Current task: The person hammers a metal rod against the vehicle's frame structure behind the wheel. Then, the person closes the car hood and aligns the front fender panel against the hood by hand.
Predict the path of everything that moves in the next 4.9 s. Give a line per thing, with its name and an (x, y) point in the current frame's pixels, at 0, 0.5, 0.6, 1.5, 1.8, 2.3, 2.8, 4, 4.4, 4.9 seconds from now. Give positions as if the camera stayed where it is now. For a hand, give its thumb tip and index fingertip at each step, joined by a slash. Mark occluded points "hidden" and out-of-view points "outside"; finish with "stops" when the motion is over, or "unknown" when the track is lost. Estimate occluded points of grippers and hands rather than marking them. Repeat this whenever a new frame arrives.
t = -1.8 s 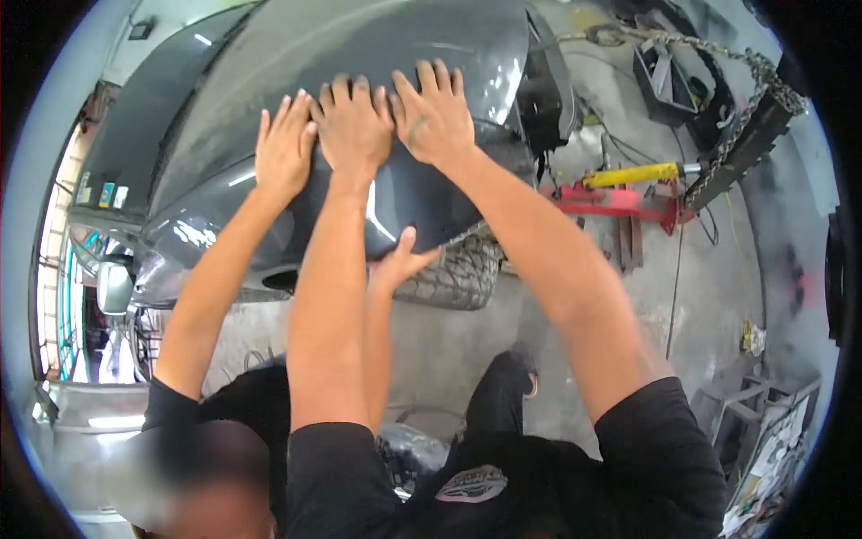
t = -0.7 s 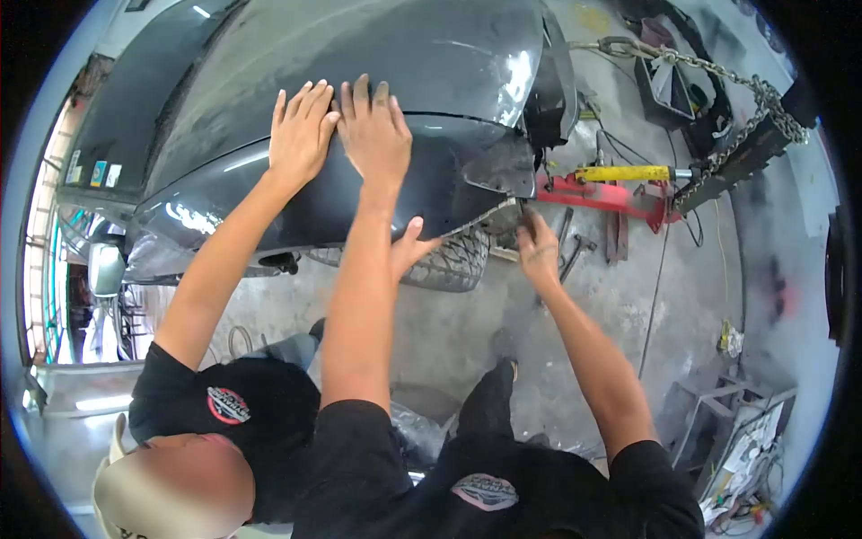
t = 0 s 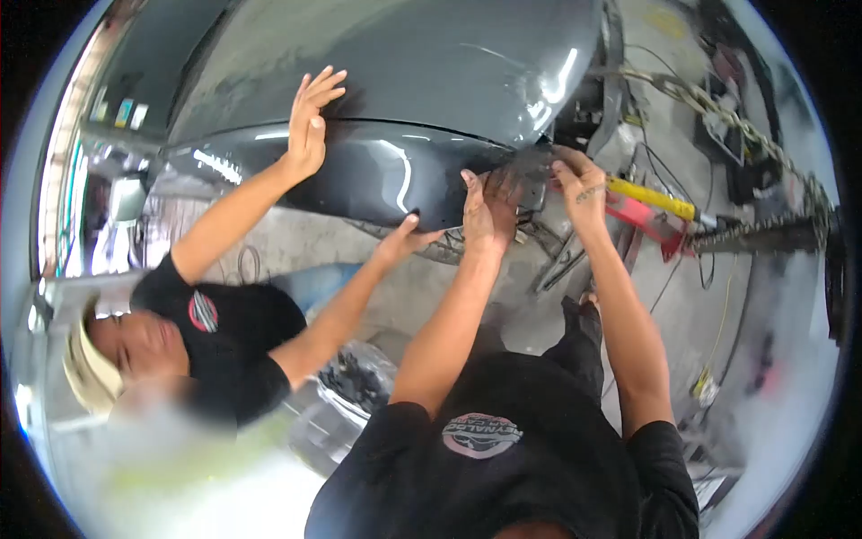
dark gray car fender panel: (370, 168) (355, 176) (352, 178) (351, 172) (357, 167) (351, 170) (352, 178) (352, 167) stops
left hand: (462, 172)/(493, 162) (462, 167)/(473, 146) (462, 167)/(471, 151) (459, 166)/(465, 154) (461, 165)/(470, 145) (455, 166)/(468, 146) (465, 177)/(482, 166) (464, 172)/(480, 154) (462, 168)/(477, 149) (455, 170)/(467, 151)
right hand: (559, 162)/(557, 148) (535, 114)/(517, 82) (534, 116)/(516, 84) (507, 99)/(489, 68) (494, 101)/(476, 68) (499, 95)/(481, 65) (516, 94)/(497, 70) (502, 98)/(488, 70) (503, 96)/(490, 66) (494, 99)/(489, 65)

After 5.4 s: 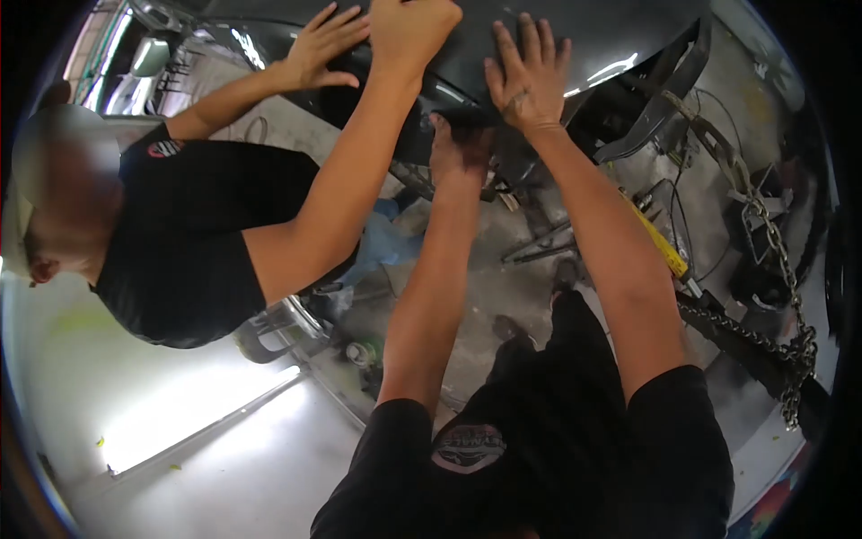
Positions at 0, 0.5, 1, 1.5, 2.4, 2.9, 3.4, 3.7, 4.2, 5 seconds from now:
dark gray car fender panel: (354, 73) (371, 97) (373, 92) (328, 89) (328, 89) (328, 89) (328, 89) (328, 89) (318, 72) (323, 66)
left hand: (431, 113)/(454, 101) (477, 134)/(484, 134) (529, 93)/(484, 50) (554, 272)/(549, 238) (457, 360)/(461, 359) (445, 360)/(443, 355) (540, 323)/(532, 320) (539, 275)/(530, 273) (513, 151)/(496, 97) (522, 273)/(510, 258)
right hand: (488, 59)/(495, 23) (595, 265)/(593, 249) (635, 299)/(630, 295) (637, 319)/(633, 316) (573, 391)/(569, 379) (597, 392)/(589, 382) (615, 398)/(610, 388) (603, 403)/(599, 396) (592, 396)/(588, 386) (616, 440)/(617, 429)

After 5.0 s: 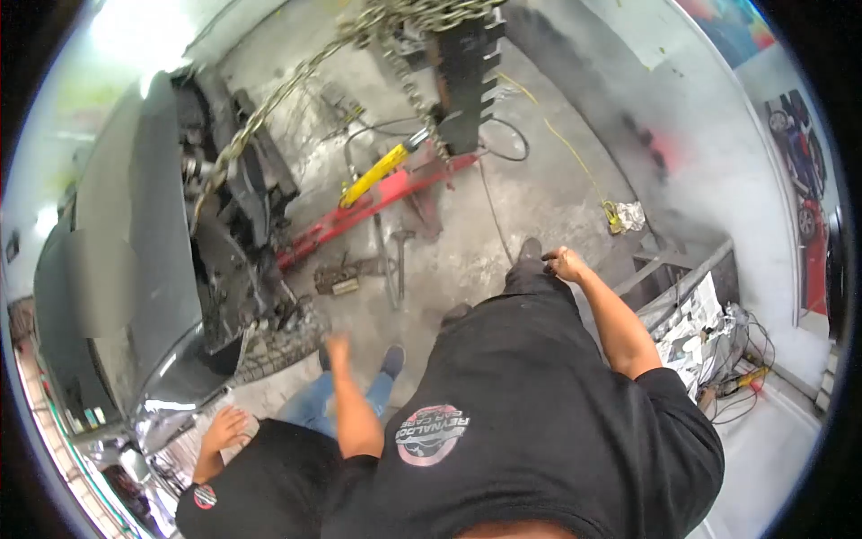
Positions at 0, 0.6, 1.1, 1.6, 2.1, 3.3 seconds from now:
left hand: (343, 328)/(336, 331) (468, 186)/(466, 196) (497, 107)/(492, 118) (502, 98)/(487, 111) (545, 116)/(544, 135) (425, 53)/(430, 60)
right hand: (552, 262)/(544, 257) (590, 164)/(576, 162) (615, 84)/(609, 88) (535, 19)/(529, 22) (486, 41)/(482, 46) (371, 8)/(371, 13)

